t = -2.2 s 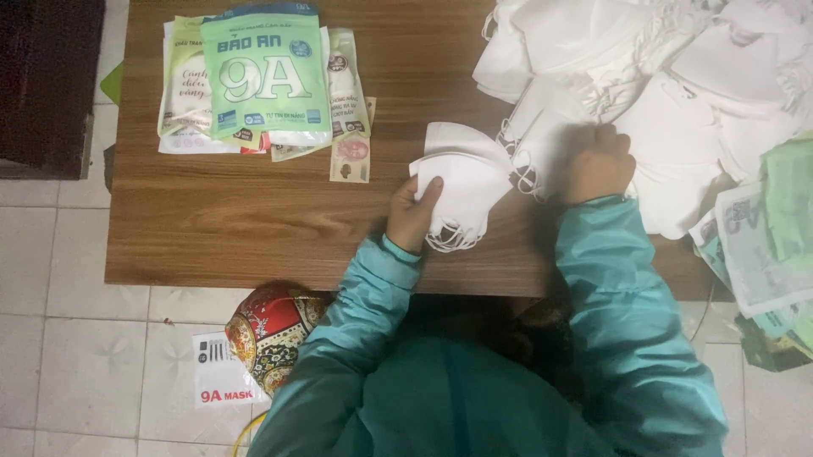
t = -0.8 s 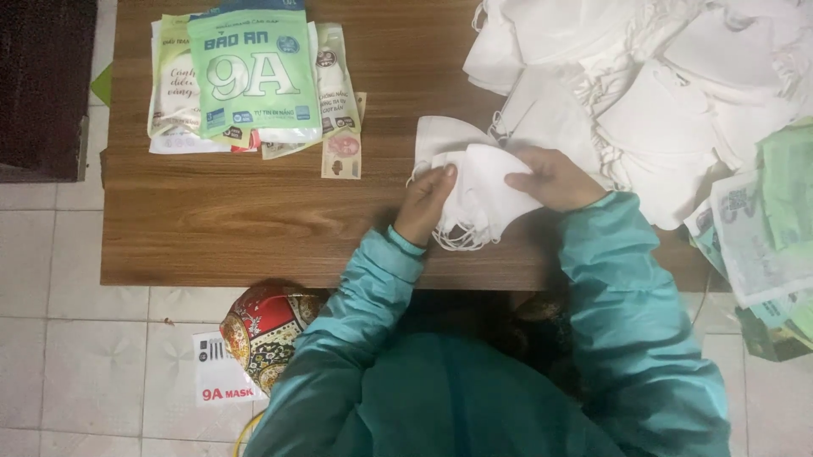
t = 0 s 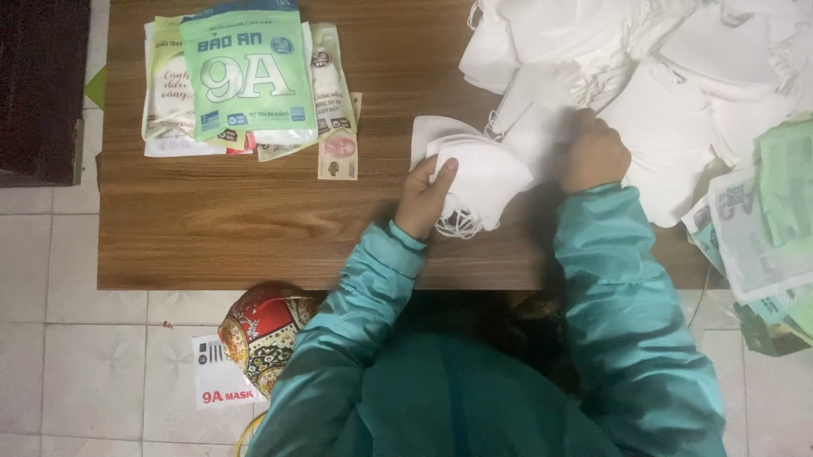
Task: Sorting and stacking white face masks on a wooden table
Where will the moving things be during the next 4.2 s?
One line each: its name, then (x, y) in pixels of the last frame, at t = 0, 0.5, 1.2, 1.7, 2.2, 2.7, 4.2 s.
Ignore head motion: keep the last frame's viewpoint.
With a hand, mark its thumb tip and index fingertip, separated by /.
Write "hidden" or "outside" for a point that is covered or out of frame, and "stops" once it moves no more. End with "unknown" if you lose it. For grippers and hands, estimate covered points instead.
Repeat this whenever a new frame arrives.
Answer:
stack of white face masks: (480, 182) (489, 161) (482, 191) (464, 200) (400, 196) (390, 191) (428, 196)
small bundle of white face masks: (442, 132) (442, 132) (442, 132) (442, 132) (420, 136) (450, 130) (447, 113)
white face mask: (544, 119) (574, 116) (487, 187) hidden hidden hidden hidden
left hand: (453, 157)/(458, 154) (470, 146)/(472, 134) (468, 164)/(478, 169) (456, 192)/(440, 148) (379, 186)/(382, 175) (367, 182)/(374, 171) (410, 185)/(417, 169)
right hand: (568, 147)/(580, 130) (625, 104)/(629, 107) (503, 161)/(510, 149) (464, 177)/(470, 160) (437, 156)/(439, 118) (506, 151)/(503, 94) (546, 130)/(553, 131)

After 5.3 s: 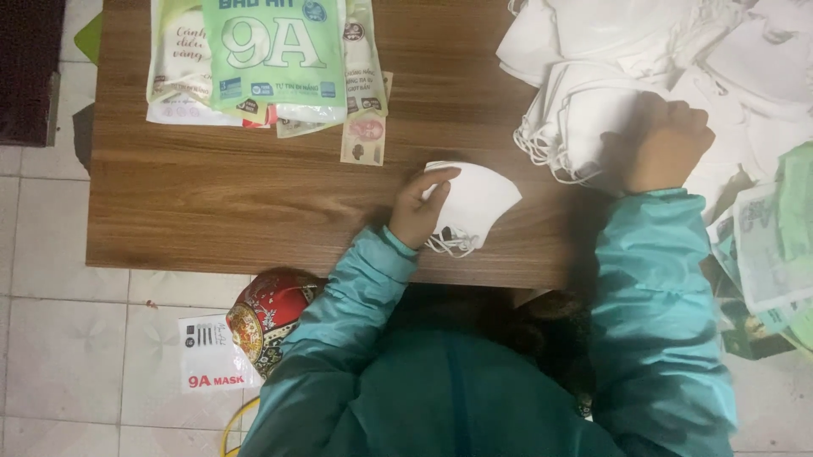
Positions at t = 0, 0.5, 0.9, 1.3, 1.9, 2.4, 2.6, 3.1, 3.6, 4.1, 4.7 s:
white face mask: (602, 127) (598, 126) (594, 135) (484, 196) hidden hidden hidden hidden hidden hidden hidden
white face mask: hidden hidden hidden (594, 130) (594, 130) (592, 131) (598, 132) (474, 202) hidden hidden hidden
white face mask: hidden hidden hidden hidden hidden hidden hidden (597, 132) (592, 131) (592, 134) (469, 199)
left hand: (447, 184)/(457, 173) (444, 184)/(455, 172) (442, 180)/(449, 168) (451, 181)/(455, 171) (446, 183)/(443, 153) (445, 186)/(455, 174) (443, 183)/(453, 170) (458, 190)/(457, 178) (448, 185)/(449, 160) (443, 183)/(451, 171) (455, 184)/(451, 170)
right hand: (614, 137)/(646, 109) (615, 125)/(653, 106) (629, 120)/(637, 124) (501, 171)/(509, 164) (601, 139)/(628, 117) (622, 123)/(630, 118) (626, 121)/(636, 121) (479, 191)/(490, 181) (614, 141)/(636, 120) (625, 127)/(632, 120) (486, 184)/(491, 172)

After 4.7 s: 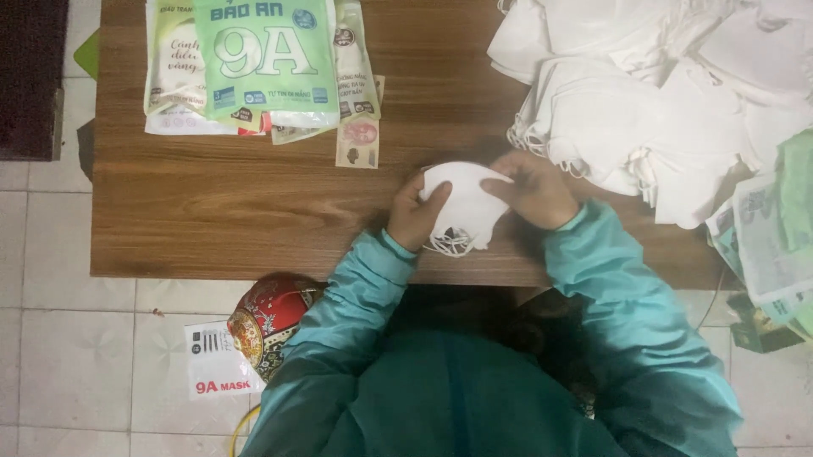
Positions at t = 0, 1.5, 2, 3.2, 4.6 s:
white face mask: hidden (592, 123) (592, 123) (561, 147) hidden
left hand: (452, 185)/(448, 171) (449, 187)/(447, 169) (450, 191)/(456, 172) (443, 183)/(446, 171) (438, 174)/(437, 153)
right hand: (483, 184)/(488, 172) (483, 179)/(487, 171) (602, 133)/(646, 81) (601, 139)/(606, 114) (472, 204)/(470, 190)

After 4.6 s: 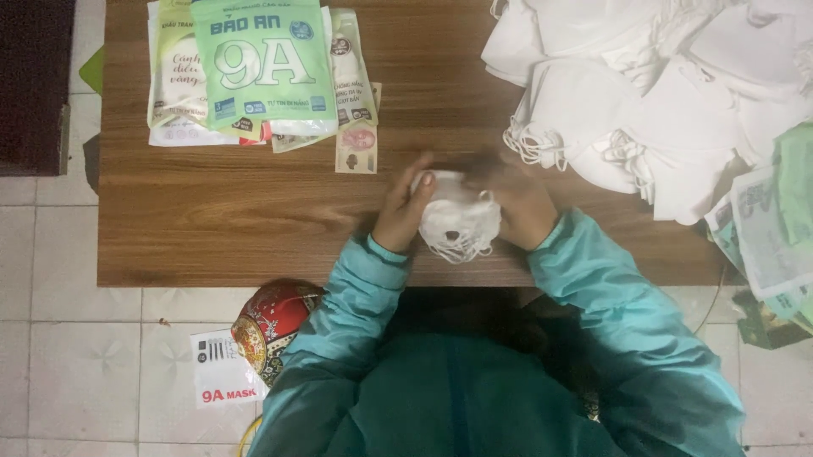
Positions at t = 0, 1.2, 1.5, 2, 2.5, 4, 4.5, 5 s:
stack of white face masks: (459, 216) (462, 200) (468, 196) (467, 224) (454, 196) stops
left hand: (432, 175)/(432, 155) (422, 190)/(441, 164) (426, 188)/(447, 174) (477, 242)/(456, 176) (432, 181)/(437, 167) (431, 172)/(443, 161) stops
right hand: (468, 204)/(465, 190) (462, 200)/(469, 174) (467, 197)/(471, 173) (468, 235)/(466, 204) (503, 186)/(495, 140) (484, 188)/(479, 156) (476, 195)/(473, 164) (478, 187)/(472, 160)

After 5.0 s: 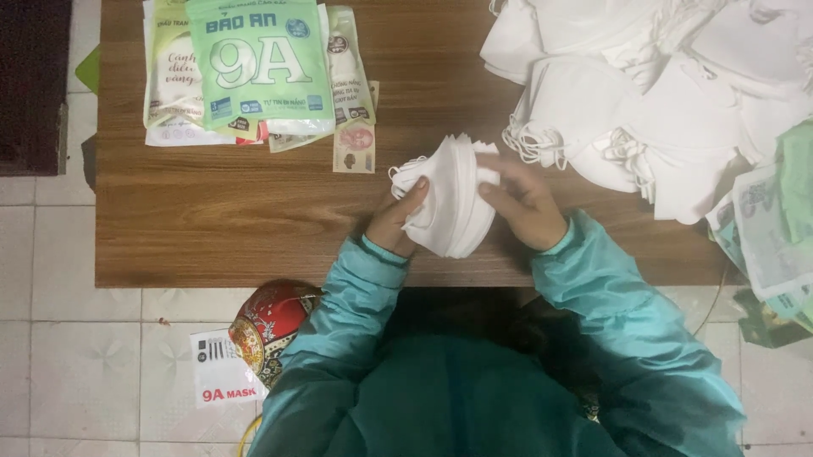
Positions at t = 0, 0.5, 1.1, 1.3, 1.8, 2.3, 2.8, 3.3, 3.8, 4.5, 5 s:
stack of white face masks: (451, 196) (451, 195) (450, 195) (451, 197) (452, 197) (452, 198) (452, 198) (456, 203) (434, 190) (434, 194) (385, 206)
green plastic mask pouch: (795, 180) (795, 180) (795, 180) (795, 180) (795, 180) (795, 180) (795, 180) (795, 180) outside outside (526, 166)
left hand: (429, 172)/(444, 161) (430, 171)/(445, 158) (430, 171)/(443, 160) (427, 175)/(443, 162) (431, 177)/(437, 163) (431, 179)/(438, 163) (435, 178)/(441, 164) (467, 189)/(452, 165) (418, 181)/(422, 156) (420, 185)/(424, 163) (370, 182)/(395, 157)
right hand: (476, 186)/(470, 158) (474, 184)/(478, 143) (472, 192)/(470, 158) (476, 184)/(470, 154) (480, 184)/(477, 152) (479, 183)/(477, 151) (477, 187)/(472, 159) (469, 187)/(482, 141) (769, 182)/(804, 166) outside (464, 172)/(458, 148)

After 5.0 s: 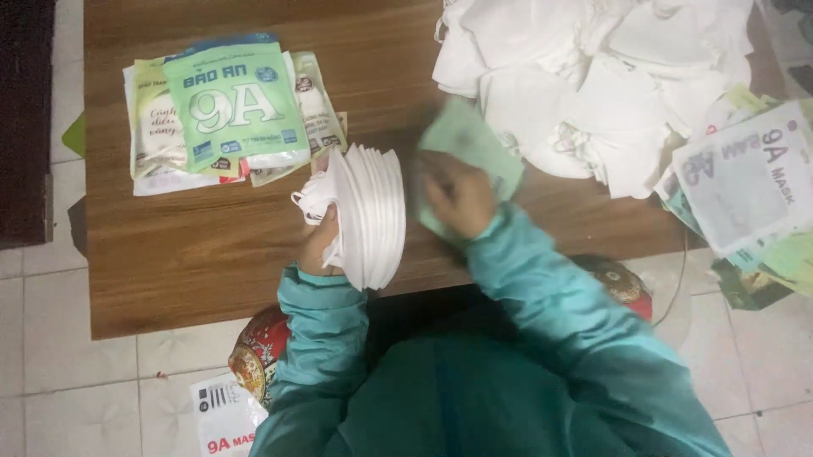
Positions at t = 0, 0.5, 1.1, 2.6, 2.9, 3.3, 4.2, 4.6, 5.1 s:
stack of white face masks: (361, 215) (468, 196) (558, 160) (441, 214) (464, 208) (450, 237) (440, 227) (445, 240) (443, 245)
green plastic mask pouch: (473, 155) (389, 186) (411, 187) (369, 193) (377, 198) (388, 190) (377, 196) (384, 197) (393, 195)
left hand: (343, 193)/(364, 170) (439, 221)/(407, 174) (468, 231)/(439, 194) (411, 200)/(410, 181) (428, 214)/(427, 192) (434, 213)/(435, 192) (421, 214)/(418, 201) (429, 223)/(430, 203) (446, 226)/(451, 204)
right hand: (428, 176)/(420, 156) (457, 180)/(488, 167) (554, 156)/(580, 131) (448, 211)/(453, 188) (464, 203)/(474, 180) (437, 229)/(435, 212) (436, 216)/(437, 197) (442, 226)/(444, 198) (432, 234)/(429, 213)

